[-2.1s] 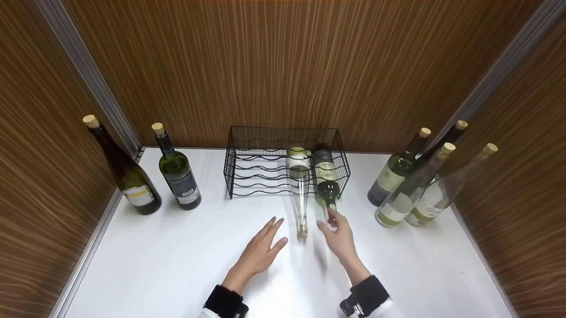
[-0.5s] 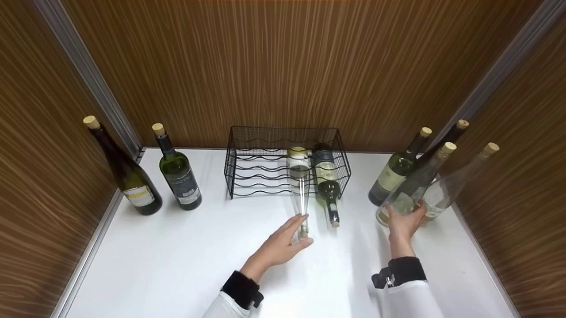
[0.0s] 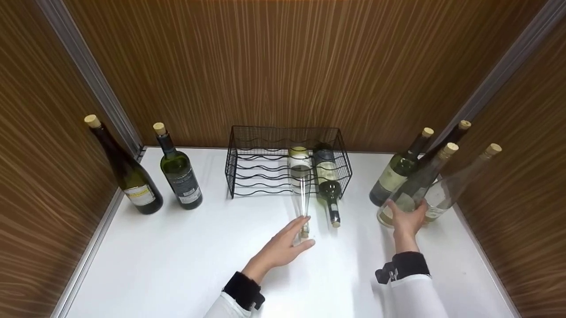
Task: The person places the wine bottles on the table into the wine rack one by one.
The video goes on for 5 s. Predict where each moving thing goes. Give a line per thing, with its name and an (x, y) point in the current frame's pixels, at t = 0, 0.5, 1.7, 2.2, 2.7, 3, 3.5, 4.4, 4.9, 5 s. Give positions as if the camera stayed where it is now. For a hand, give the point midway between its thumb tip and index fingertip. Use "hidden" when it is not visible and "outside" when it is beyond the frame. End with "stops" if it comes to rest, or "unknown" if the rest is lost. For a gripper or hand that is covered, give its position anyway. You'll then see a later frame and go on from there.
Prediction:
clear wine bottle with white and green label: (411, 193) (408, 196) (388, 195) (371, 197) (351, 206) (341, 211) (329, 220) (322, 219) (307, 219) (303, 218)
left hand: (316, 225) (316, 225) (306, 220) (294, 208) (284, 197) (290, 198) (301, 223) (294, 228) (278, 227) (274, 226)
right hand: (411, 197) (409, 199) (390, 201) (379, 202) (363, 206) (356, 209) (343, 214) (333, 216) (322, 216) (323, 211)

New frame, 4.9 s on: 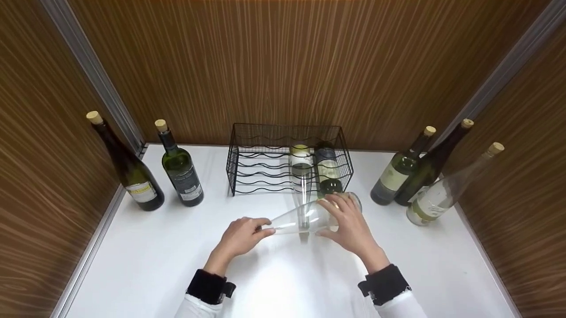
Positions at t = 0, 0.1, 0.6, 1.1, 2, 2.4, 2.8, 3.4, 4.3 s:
clear wine bottle with white and green label: (308, 216) (304, 215) (285, 212) (268, 215) (249, 209) (250, 201) (257, 196) (262, 190) (270, 180)
left hand: (279, 225) (275, 224) (256, 227) (238, 235) (227, 234) (232, 231) (242, 227) (252, 222) (267, 211)
right hand: (323, 214) (324, 209) (328, 202) (319, 205) (305, 213) unknown

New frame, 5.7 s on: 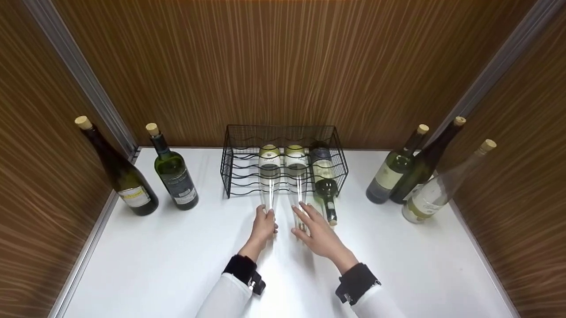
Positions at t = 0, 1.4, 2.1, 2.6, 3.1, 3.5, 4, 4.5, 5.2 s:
left hand: (273, 205) (275, 205) (286, 208) (296, 214) (303, 215) (307, 216) stops
right hand: (298, 215) (298, 218) (318, 214) (345, 207) (374, 204) (401, 203) (432, 200) (444, 195) (442, 193)

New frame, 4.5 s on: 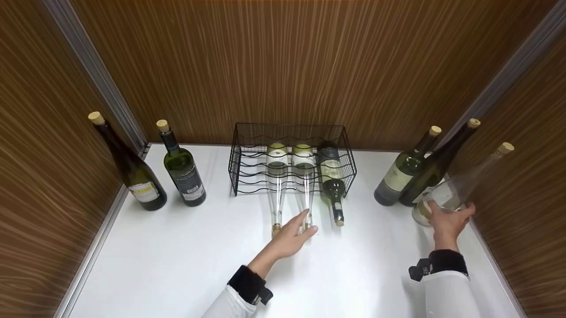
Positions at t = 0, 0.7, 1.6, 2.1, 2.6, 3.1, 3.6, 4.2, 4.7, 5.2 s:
clear wine bottle with white and green label: (455, 189) (454, 190) (432, 202) (412, 199) (394, 196) (371, 207) (359, 216) (348, 223) (341, 225) (337, 226)
left hand: (316, 214) (317, 215) (329, 215) (325, 212) (322, 210) (315, 203) (307, 194) (313, 211) (313, 221) (313, 229)
right hand: (455, 198) (453, 196) (429, 200) (413, 198) (398, 199) (379, 209) (366, 214) (358, 219) (349, 221) (346, 221)

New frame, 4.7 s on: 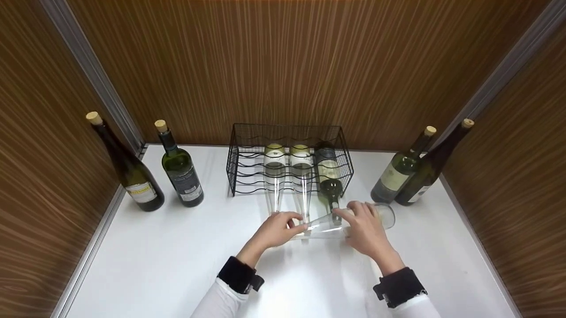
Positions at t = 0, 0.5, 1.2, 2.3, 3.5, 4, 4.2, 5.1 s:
clear wine bottle with white and green label: (339, 223) (335, 225) (328, 223) (300, 219) (243, 216) (224, 216) (223, 215) (228, 207)
left hand: (311, 220) (311, 228) (304, 229) (276, 229) (219, 232) (201, 235) (201, 235) (214, 232)
right hand: (347, 220) (343, 220) (337, 219) (327, 212) (327, 215) (319, 216) stops

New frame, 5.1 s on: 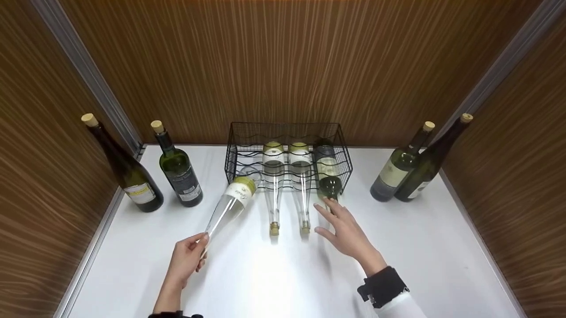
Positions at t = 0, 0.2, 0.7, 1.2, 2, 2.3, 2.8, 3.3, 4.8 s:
clear wine bottle with white and green label: (227, 207) (230, 205) (238, 200) (242, 196) (246, 181) (246, 180) stops
left hand: (214, 232) (219, 231) (227, 226) (236, 223) (244, 205) (246, 203) stops
right hand: (320, 214) (316, 216) (302, 222) (299, 226) (296, 227) (294, 227) (285, 227) stops

